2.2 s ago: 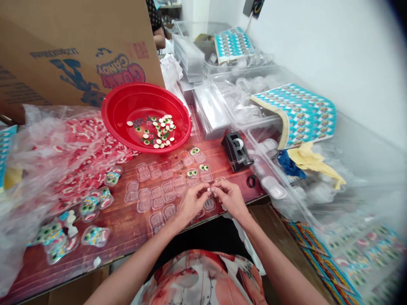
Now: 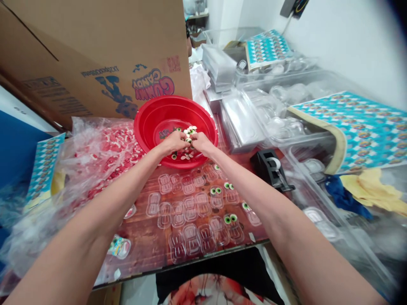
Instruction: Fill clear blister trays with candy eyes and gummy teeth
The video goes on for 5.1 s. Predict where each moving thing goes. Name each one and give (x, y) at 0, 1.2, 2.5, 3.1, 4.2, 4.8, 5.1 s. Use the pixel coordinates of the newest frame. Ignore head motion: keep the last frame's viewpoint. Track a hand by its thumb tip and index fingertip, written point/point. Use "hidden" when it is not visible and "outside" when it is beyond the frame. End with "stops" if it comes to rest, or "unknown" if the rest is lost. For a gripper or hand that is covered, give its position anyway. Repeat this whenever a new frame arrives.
left hand: (189, 147)/(189, 145) (207, 182)/(201, 185) (195, 176)/(196, 180) (191, 173)/(193, 174) (191, 172)/(191, 173) (203, 179)/(203, 175) (200, 178)/(200, 178)
right hand: (185, 142)/(185, 141) (213, 175)/(210, 176) (209, 170)/(207, 172) (202, 172)/(201, 176) (202, 183)/(198, 184) (201, 172)/(202, 174) (202, 172)/(203, 176)

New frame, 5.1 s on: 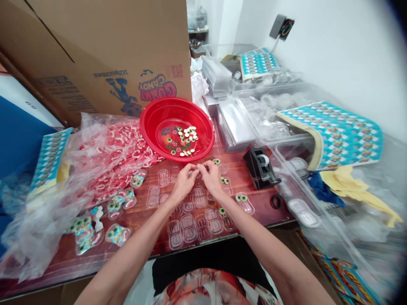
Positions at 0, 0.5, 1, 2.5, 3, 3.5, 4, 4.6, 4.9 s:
green and white candy eye: hidden (193, 173) (184, 188) (183, 199) (185, 213) (186, 207) stops
left hand: (198, 170)/(198, 171) (195, 177)/(194, 174) (194, 192)/(191, 187) (188, 202)/(188, 192) (189, 203)/(189, 205) (190, 210)/(193, 207) (189, 212)/(192, 205) (188, 204)/(188, 202) (187, 205)/(187, 205)
right hand: (200, 165)/(201, 170) (196, 173)/(196, 176) (190, 190)/(195, 187) (187, 197)/(185, 200) (188, 205)/(185, 205) (192, 207)/(185, 215) (191, 208)/(182, 208) (189, 205)/(183, 202) (186, 205)/(186, 203)

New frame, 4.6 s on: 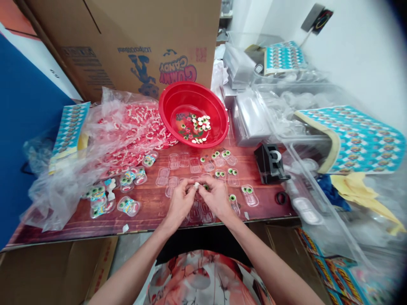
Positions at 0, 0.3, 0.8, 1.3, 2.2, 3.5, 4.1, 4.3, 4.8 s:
green and white candy eye: (196, 185) (196, 186) (196, 185) (193, 186) (195, 184) (197, 187) (196, 188) (190, 182) (179, 170)
green and white candy eye: hidden hidden hidden hidden hidden (200, 185) (199, 187) (204, 179) (215, 163)
left hand: (198, 186)/(198, 185) (197, 186)/(197, 187) (195, 187)/(198, 185) (193, 189)/(198, 183) (195, 183)/(196, 184) (200, 185)/(198, 186) (196, 183)/(195, 186) (199, 187)/(196, 191) (183, 168)/(182, 172)
right hand: (199, 186)/(193, 183) (197, 185)/(197, 184) (198, 186)/(193, 183) (198, 188)/(190, 185) (196, 182)/(196, 180) (201, 185)/(201, 179) (200, 188)/(194, 190) (200, 195)/(194, 194) (216, 165)/(213, 164)

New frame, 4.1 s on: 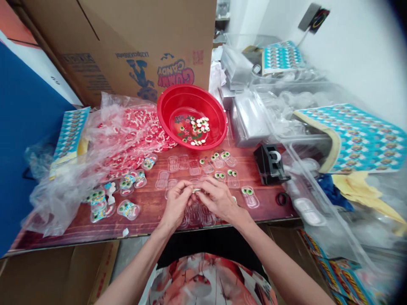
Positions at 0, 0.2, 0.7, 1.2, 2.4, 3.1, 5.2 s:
green and white candy eye: (195, 191) (189, 185) (178, 173) (182, 170) (190, 162) (190, 163) hidden
green and white candy eye: (198, 190) (203, 181) (214, 165) (207, 160) hidden (207, 158) (209, 159)
left hand: (195, 186)/(194, 189) (198, 189)/(195, 194) (182, 171)/(181, 175) (182, 169)/(182, 172) (187, 163)/(193, 158) (188, 162)/(192, 162) unknown
right hand: (199, 191)/(193, 193) (199, 198)/(193, 197) (215, 167)/(212, 166) (209, 160)/(205, 161) (199, 163)/(195, 164) (206, 166)/(204, 164) (185, 158)/(181, 157)

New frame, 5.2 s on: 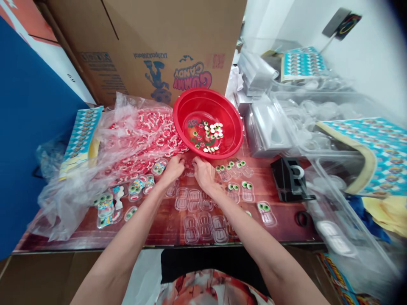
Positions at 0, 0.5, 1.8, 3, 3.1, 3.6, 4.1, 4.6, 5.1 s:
green and white candy eye: hidden hidden hidden (232, 195) (229, 192) (220, 188) stops
right hand: (197, 165)/(193, 163) (201, 166)/(196, 164) (209, 145)/(207, 144) (234, 196)/(233, 191) (230, 194)/(228, 190) (227, 190)/(219, 187) (233, 190)/(226, 188) (210, 210)/(208, 208) (216, 200)/(212, 201)

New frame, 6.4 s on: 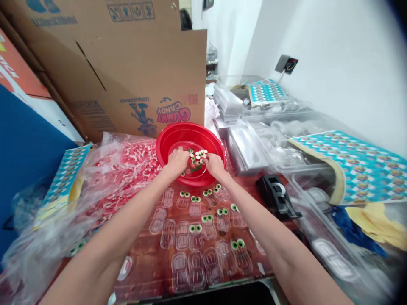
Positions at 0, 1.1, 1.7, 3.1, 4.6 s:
green and white candy eye: hidden hidden (177, 174) (168, 223) (168, 229)
green and white candy eye: hidden hidden (205, 181) (170, 224) (174, 229)
left hand: (185, 159)/(188, 158) (184, 173)/(190, 172) (174, 172)/(173, 173) (164, 228)/(169, 222) (164, 223)/(168, 214)
right hand: (204, 160)/(204, 160) (200, 167)/(195, 161) (199, 175)/(204, 173) (174, 225)/(173, 223) (165, 220)/(161, 218)

